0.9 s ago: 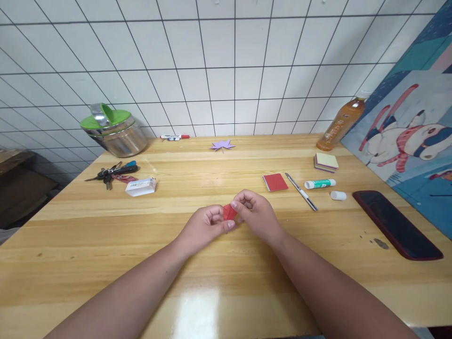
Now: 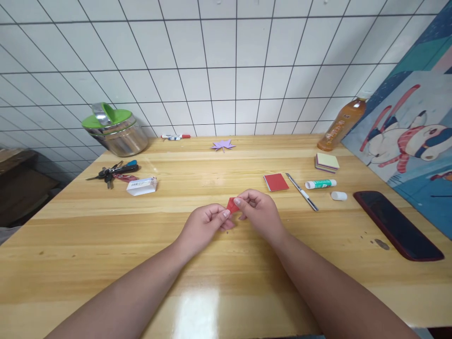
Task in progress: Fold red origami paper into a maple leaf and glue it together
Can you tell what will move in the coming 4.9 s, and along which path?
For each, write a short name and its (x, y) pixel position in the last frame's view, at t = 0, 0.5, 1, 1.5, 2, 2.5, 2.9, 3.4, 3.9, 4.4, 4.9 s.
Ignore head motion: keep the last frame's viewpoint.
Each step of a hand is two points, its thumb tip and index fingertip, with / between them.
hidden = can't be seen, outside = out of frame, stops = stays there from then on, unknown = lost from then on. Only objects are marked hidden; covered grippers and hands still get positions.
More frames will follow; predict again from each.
folded red origami leaf piece: (232, 205) (231, 203) (223, 207) (222, 201) (224, 202) (222, 205) (225, 204) (223, 204) (224, 207) (226, 207) (224, 204)
left hand: (232, 212)/(231, 220) (230, 211)/(229, 219) (233, 211)/(229, 209) (224, 205)/(223, 205) (231, 209)/(229, 207) (229, 207)/(228, 209) (229, 209)/(230, 208) (229, 209)/(230, 208) (229, 210)/(228, 212) (230, 211)/(230, 210) (230, 209)/(230, 207)
right hand: (234, 199)/(234, 204) (232, 204)/(231, 203) (231, 203)/(230, 209) (235, 198)/(229, 199) (231, 207)/(223, 199) (234, 206)/(225, 195) (231, 214)/(223, 201) (233, 214)/(225, 203) (233, 215)/(224, 204) (234, 214)/(225, 206) (237, 210)/(225, 200)

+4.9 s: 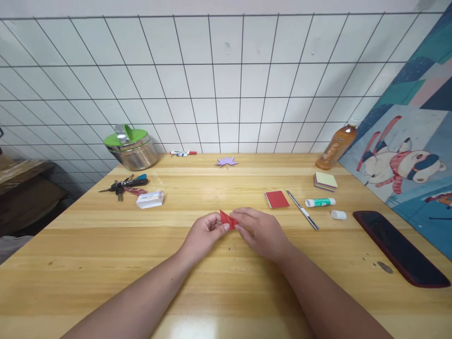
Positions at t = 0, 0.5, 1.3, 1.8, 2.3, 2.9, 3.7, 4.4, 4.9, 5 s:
right hand: (240, 226)/(229, 216) (241, 222)/(235, 224) (239, 223)/(233, 223) (248, 225)/(230, 220) (239, 225)/(234, 225) (235, 228)/(231, 207) (236, 225)/(231, 211) (235, 222)/(235, 215) (237, 223)/(232, 222) (236, 224)/(231, 222)

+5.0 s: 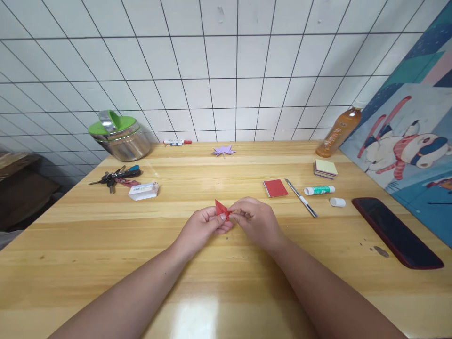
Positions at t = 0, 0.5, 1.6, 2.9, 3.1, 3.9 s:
folded red origami leaf piece: (222, 209) (222, 209) (221, 212) (231, 222) (233, 223) (234, 217)
left hand: (230, 215)/(233, 215) (233, 217)/(234, 217) (228, 213)/(231, 216) (236, 230)/(231, 239) (237, 233)/(232, 239) (239, 223)/(237, 232)
right hand: (233, 214)/(228, 212) (233, 215)/(229, 214) (231, 216)/(226, 210) (228, 213)/(228, 214) (231, 209)/(236, 216) (236, 201)/(243, 212)

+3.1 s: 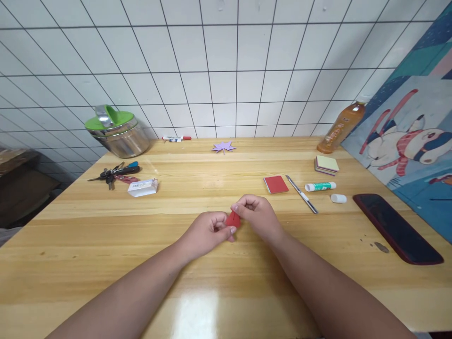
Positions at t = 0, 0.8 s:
left hand: (237, 229)/(232, 235) (239, 220)/(237, 228)
right hand: (232, 206)/(237, 212) (236, 198)/(243, 208)

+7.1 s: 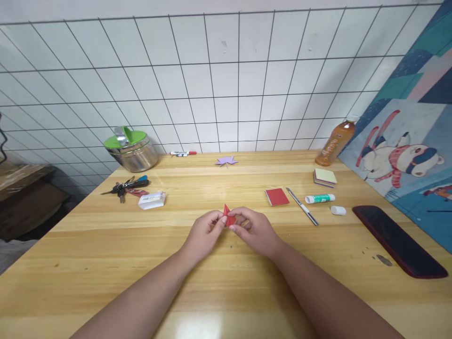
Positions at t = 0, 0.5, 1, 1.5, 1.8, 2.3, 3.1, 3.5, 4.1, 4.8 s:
folded red origami leaf piece: (228, 216) (227, 218) (226, 217) (226, 219) (225, 218) (226, 222) (228, 219) (228, 222) stops
left hand: (227, 218)/(228, 226) (233, 224)/(234, 222) (235, 224)/(234, 224) (233, 224)/(235, 226) (234, 224)/(233, 227) (235, 229)/(233, 232) (234, 225)/(229, 230) (233, 228)/(230, 231) (228, 227)/(233, 225) (231, 224)/(230, 227)
right hand: (232, 227)/(228, 216) (237, 221)/(230, 218) (232, 220)/(234, 220) (232, 218)/(232, 219) (233, 220)/(233, 221) (232, 221)/(236, 222) (237, 218)/(234, 221) (235, 224)/(226, 220) (236, 222)/(229, 217) (232, 223)/(230, 222)

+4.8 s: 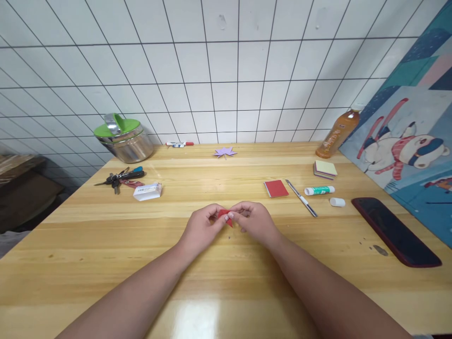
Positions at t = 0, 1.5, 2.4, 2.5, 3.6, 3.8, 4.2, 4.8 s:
folded red origami leaf piece: (226, 217) (228, 218) (229, 212) (229, 211) (218, 205) (213, 201) (208, 192) (208, 192)
left hand: (229, 215)/(228, 219) (233, 218)/(230, 227) (225, 208)/(224, 208) (224, 207)/(223, 203) (217, 210)/(214, 201) (210, 203)/(207, 195) (207, 199)/(200, 186) (210, 197)/(217, 207)
right hand: (230, 214)/(228, 214) (228, 213)/(229, 212) (232, 209)/(236, 211) (232, 208)/(237, 210) (246, 202)/(246, 196) (275, 199)/(271, 184) (277, 193)/(275, 198) (273, 188)/(268, 187)

